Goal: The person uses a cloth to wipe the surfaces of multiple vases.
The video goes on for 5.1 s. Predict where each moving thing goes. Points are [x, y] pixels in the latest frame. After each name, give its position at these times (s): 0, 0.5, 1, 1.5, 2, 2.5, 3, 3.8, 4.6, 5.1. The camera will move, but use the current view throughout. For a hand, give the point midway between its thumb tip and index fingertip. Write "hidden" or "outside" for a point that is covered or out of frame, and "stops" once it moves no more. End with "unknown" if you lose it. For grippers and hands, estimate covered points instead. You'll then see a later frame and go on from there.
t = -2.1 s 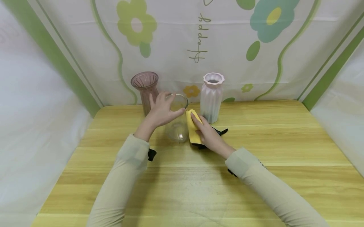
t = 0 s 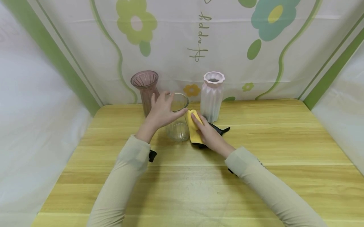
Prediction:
yellow and black cloth: [195, 129] [193, 124] [195, 127] [193, 124] [195, 127] [194, 127] [193, 124] [198, 129] [231, 121] [249, 118]
left hand: [180, 100] [179, 102] [179, 101] [178, 101] [180, 100] [177, 101] [178, 100] [176, 95] [156, 98] [149, 101]
right hand: [194, 123] [193, 116] [194, 120] [193, 117] [194, 120] [193, 120] [192, 116] [198, 121] [232, 112] [251, 109]

